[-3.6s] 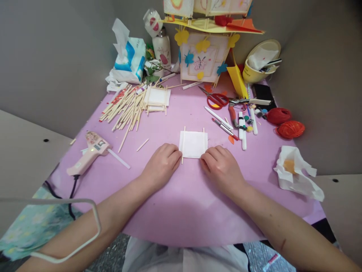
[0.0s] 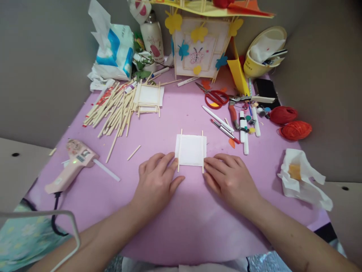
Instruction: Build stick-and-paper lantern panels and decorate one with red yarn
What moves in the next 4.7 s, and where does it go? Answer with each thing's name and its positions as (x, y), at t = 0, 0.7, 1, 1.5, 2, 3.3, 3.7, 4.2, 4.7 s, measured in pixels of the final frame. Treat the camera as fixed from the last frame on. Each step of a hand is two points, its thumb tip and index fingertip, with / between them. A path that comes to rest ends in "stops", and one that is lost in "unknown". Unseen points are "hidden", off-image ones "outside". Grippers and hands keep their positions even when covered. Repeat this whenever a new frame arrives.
white paper and stick panel: (191, 150) (190, 151) (191, 149) (191, 151) (191, 152) (190, 155) (186, 158) (186, 157) (189, 150)
left hand: (181, 174)/(178, 162) (179, 174)/(178, 164) (189, 183)/(188, 165) (184, 180)/(180, 162) (192, 175)/(181, 143) (171, 151)/(167, 133) (161, 149)/(165, 140) (162, 149)/(166, 143) (169, 157)/(171, 147)
right hand: (206, 171)/(203, 167) (205, 173)/(202, 164) (195, 181)/(192, 165) (204, 176)/(201, 166) (202, 163)/(202, 142) (217, 143)/(217, 130) (192, 173)/(190, 165) (189, 172)/(186, 174) (210, 153)/(208, 153)

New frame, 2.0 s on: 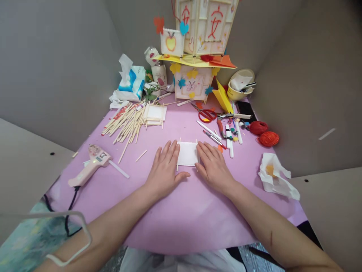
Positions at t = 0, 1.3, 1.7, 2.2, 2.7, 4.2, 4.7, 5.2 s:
white paper and stick panel: (188, 153) (187, 156) (183, 159) (183, 159) (185, 153) (187, 160) (188, 166) (185, 172)
stained white tissue: (275, 175) (275, 175) (275, 175) (275, 175) (275, 175) (275, 175) (275, 175) (277, 166)
left hand: (188, 172)/(180, 146) (173, 152)/(169, 139) (164, 151)/(168, 145) (165, 151)/(169, 147) (172, 153)/(173, 148) (186, 162)/(190, 150) (183, 159)/(182, 142) (224, 192)/(227, 178)
right hand: (197, 163)/(196, 146) (207, 146)/(207, 138) (189, 170)/(187, 164) (186, 168)/(184, 171) (200, 151)/(200, 151) (190, 161)/(188, 149) (240, 183)/(243, 167) (274, 171)/(280, 166)

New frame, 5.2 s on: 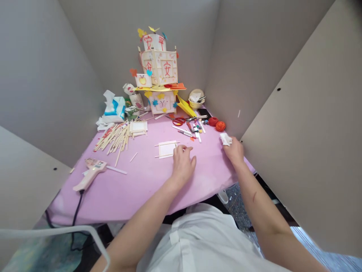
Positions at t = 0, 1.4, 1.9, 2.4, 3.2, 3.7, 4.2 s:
stained white tissue: (226, 139) hidden hidden (200, 192) (224, 137) (225, 139) (225, 139)

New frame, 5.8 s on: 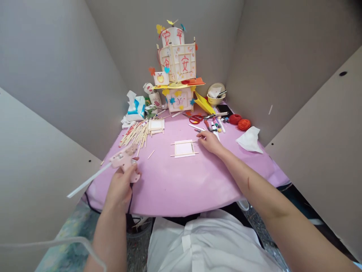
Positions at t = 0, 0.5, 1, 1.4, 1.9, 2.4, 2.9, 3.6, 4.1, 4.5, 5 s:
pink hot glue gun: (126, 159) (147, 159) (143, 160) (150, 161) (175, 153) (175, 149) (169, 149) (177, 152) (181, 157) (182, 155) (188, 152)
left hand: (139, 163)/(138, 159) (158, 163)/(157, 158) (155, 164)/(153, 158) (161, 165)/(161, 160) (183, 159)/(180, 161) (183, 153)/(180, 156) (177, 151)/(176, 154) (183, 155)/(183, 161) (186, 159)/(183, 169) (189, 158)/(183, 169) (194, 156)/(187, 167)
right hand: (201, 139)/(196, 137) (195, 140)/(195, 142) (189, 156)/(189, 159) (203, 151)/(199, 149) (201, 159)/(196, 157) (200, 160)/(196, 154) (193, 166)/(189, 157) (206, 147)/(202, 147) (206, 149)/(202, 152) (206, 149)/(203, 153) (207, 150)/(205, 155)

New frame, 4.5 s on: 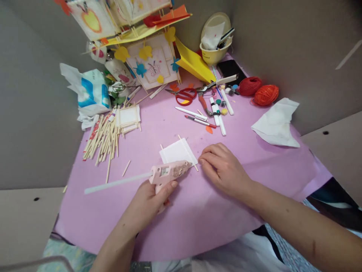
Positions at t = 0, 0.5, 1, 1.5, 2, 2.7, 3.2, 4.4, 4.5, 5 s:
pink hot glue gun: (167, 175) (174, 171) (175, 171) (175, 171) (172, 171) (170, 174) (170, 174) (166, 177) (165, 177) (162, 180)
left hand: (176, 181)/(171, 195) (185, 178)/(176, 197) (186, 179)/(175, 199) (185, 179)/(175, 200) (183, 178)/(176, 195) (180, 181)/(170, 201) (180, 182)/(169, 203) (175, 184)/(170, 202) (175, 185)/(169, 202) (172, 188)/(164, 206)
right hand: (204, 159)/(199, 165) (206, 159)/(202, 166) (207, 159)/(204, 165) (206, 159)/(204, 165) (207, 159)/(204, 165) (203, 169)/(208, 177) stops

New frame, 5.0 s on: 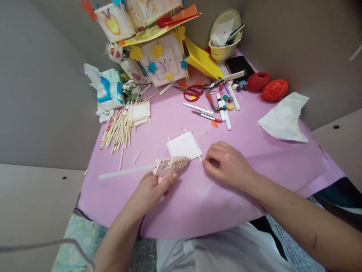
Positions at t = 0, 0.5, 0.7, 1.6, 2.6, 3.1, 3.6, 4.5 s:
pink hot glue gun: (169, 167) (167, 168) (161, 170) (162, 172) (156, 176) (155, 177) (153, 179) (150, 178)
left hand: (177, 173)/(170, 190) (175, 175)/(167, 193) (171, 177)/(163, 193) (170, 178)/(163, 195) (165, 182)/(158, 200) (163, 183)/(157, 203) (162, 184)/(155, 201) (158, 183)/(149, 204)

